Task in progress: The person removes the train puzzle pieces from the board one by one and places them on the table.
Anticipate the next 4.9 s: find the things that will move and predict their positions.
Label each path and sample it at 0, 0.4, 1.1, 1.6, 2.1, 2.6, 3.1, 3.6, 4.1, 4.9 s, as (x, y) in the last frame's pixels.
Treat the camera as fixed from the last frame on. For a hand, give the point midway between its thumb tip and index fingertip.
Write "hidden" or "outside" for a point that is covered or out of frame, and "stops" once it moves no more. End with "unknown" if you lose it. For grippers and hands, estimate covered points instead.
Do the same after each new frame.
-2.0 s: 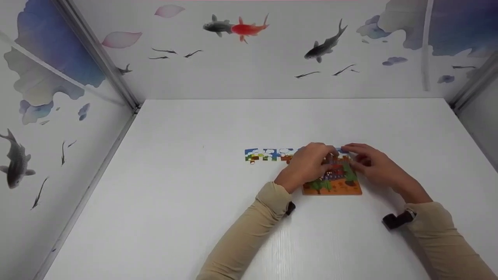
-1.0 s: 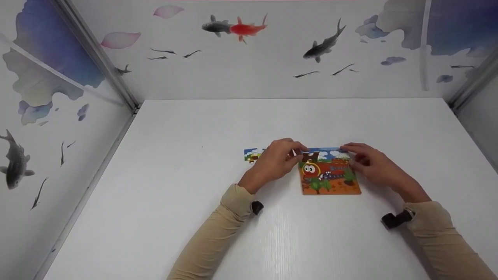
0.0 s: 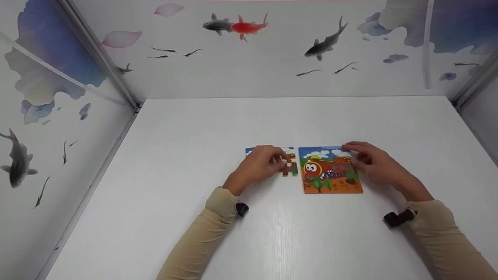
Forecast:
left hand: (290, 163) (291, 171) (290, 170) (305, 169) (316, 173) (328, 168) (332, 170) (332, 165) (330, 165) (327, 162)

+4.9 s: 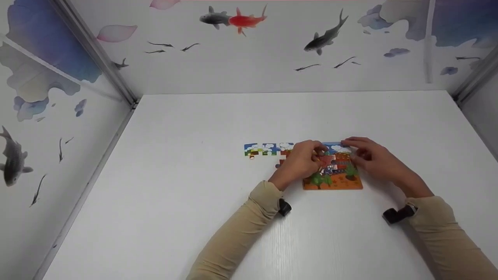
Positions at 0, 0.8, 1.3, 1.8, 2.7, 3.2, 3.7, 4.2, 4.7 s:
red train-body puzzle piece with four tabs: (327, 163) (328, 163) (328, 163) (327, 160) (313, 147) (287, 147) (272, 153) (270, 162) (269, 166)
left hand: (327, 158) (327, 159) (329, 162) (330, 159) (314, 148) (288, 149) (273, 154) (271, 163) (270, 168)

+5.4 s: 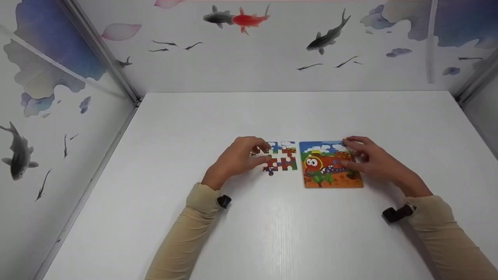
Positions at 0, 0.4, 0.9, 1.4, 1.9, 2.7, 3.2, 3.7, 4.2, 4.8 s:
train-face puzzle piece: (314, 163) (314, 163) (314, 163) (314, 163) (314, 163) (314, 163) (314, 163) (315, 161) (317, 156) (305, 151)
left hand: (274, 156) (291, 157) (310, 166) (319, 164) (318, 163) (319, 164) (318, 165) (318, 164) (319, 156) (307, 154)

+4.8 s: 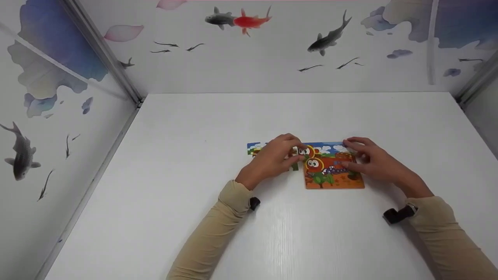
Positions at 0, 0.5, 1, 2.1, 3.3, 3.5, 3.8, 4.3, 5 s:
train-face puzzle piece: (306, 152) (295, 149) (282, 151) (261, 156) (251, 164) stops
left hand: (308, 155) (296, 153) (283, 153) (263, 159) (255, 168) (255, 168) (254, 167) (263, 159) (301, 163)

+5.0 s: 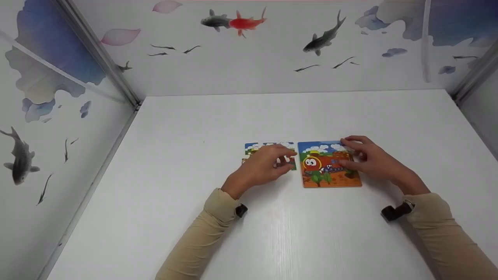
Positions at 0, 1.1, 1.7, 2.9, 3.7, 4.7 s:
left hand: (298, 163) (340, 175) (338, 175) (342, 173) (348, 178) (347, 170)

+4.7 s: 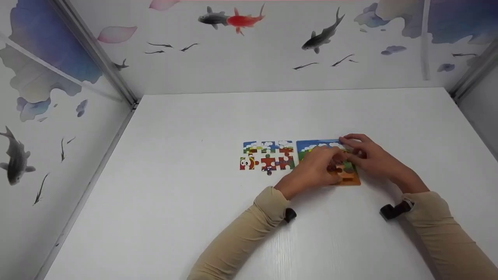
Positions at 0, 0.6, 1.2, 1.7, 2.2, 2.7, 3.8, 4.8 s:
orange corner puzzle piece with cactus: (346, 170) (330, 165) (297, 157) (296, 169) (291, 180) (290, 179) hidden hidden
left hand: (346, 169) (331, 163) (300, 158) (297, 169) (292, 183) (291, 182) (323, 177) (332, 173)

